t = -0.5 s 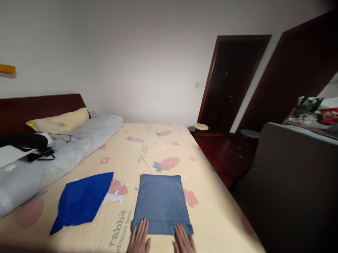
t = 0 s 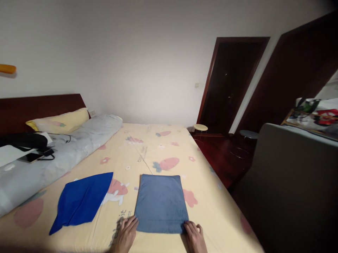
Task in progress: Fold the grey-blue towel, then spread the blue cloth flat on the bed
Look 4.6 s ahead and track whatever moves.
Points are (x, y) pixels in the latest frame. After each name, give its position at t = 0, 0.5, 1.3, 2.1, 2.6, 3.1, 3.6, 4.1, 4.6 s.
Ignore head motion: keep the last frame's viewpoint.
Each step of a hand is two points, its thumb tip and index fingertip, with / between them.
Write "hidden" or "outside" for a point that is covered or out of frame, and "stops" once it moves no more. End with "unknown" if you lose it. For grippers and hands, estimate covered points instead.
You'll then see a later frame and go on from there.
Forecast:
grey-blue towel: (161, 204) (161, 213) (161, 209) (160, 208) (160, 210) (161, 210) (161, 208) (161, 219) (161, 214)
left hand: (129, 230)/(140, 221) (126, 244)/(133, 242) (143, 234)/(148, 222) (130, 235)/(141, 222) (130, 222)/(134, 215) (150, 233)/(154, 218) (133, 231)/(144, 214) (131, 235)/(137, 227) (146, 228)/(153, 212)
right hand: (186, 232)/(182, 225) (191, 244)/(187, 242) (174, 237)/(168, 220) (187, 235)/(179, 225) (188, 224)/(182, 214) (171, 234)/(170, 219) (184, 229)/(178, 216) (187, 237)/(182, 230) (173, 228)/(168, 213)

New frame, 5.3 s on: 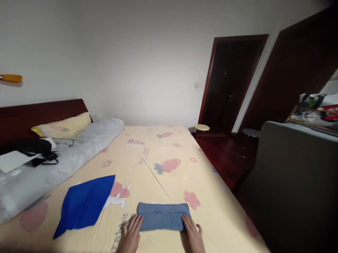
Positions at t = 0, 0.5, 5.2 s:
grey-blue towel: (163, 216) (161, 216) (231, 211)
bright blue cloth: (85, 204) (85, 204) (127, 216)
left hand: (134, 233)/(143, 217) (136, 215)/(140, 207) (153, 210)/(154, 210)
right hand: (185, 230)/(181, 217) (184, 216)/(179, 206) (177, 228)/(172, 231)

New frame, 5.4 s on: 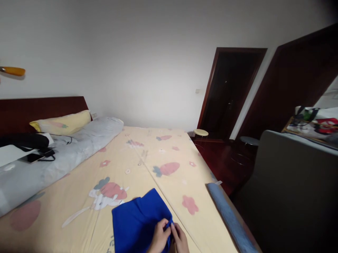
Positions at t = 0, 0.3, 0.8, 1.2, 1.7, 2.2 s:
bright blue cloth: (140, 223) (142, 226) (141, 227) (142, 227) (146, 229) (157, 221)
left hand: (171, 225)/(170, 229) (173, 231)/(170, 241) (168, 232)/(168, 233) (165, 249)/(165, 234) (118, 229)/(118, 236) (143, 230)/(145, 226)
right hand: (172, 226)/(167, 229) (174, 236)/(175, 238) (170, 244)/(170, 233) (175, 233)/(174, 235) (172, 248)/(167, 230) (141, 220)/(142, 229)

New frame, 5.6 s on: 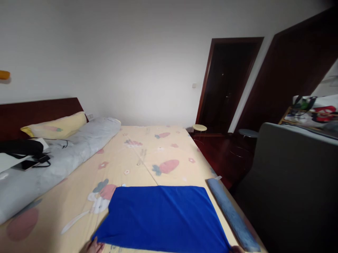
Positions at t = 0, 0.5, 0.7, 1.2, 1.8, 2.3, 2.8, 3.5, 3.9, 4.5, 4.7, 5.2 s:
bright blue cloth: (161, 218) (161, 219) (161, 220) (161, 222) (160, 220) (160, 214) (162, 212) (161, 209) (162, 208) (160, 207) stops

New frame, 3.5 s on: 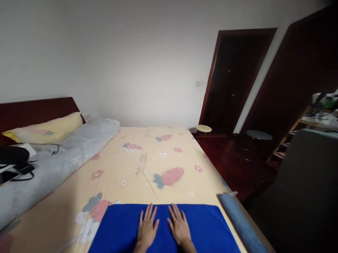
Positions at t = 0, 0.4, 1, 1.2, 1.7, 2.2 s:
bright blue cloth: (164, 235) (165, 232) (163, 231) stops
left hand: (156, 220)/(156, 207) (124, 215)/(119, 204) (120, 214)/(115, 205) (146, 219)/(146, 206) (135, 217)/(133, 205) (118, 218)/(113, 207)
right hand: (168, 219)/(168, 207) (203, 216)/(208, 205) (200, 213)/(205, 203) (176, 217)/(176, 205) (195, 218)/(197, 206) (202, 219)/(207, 208)

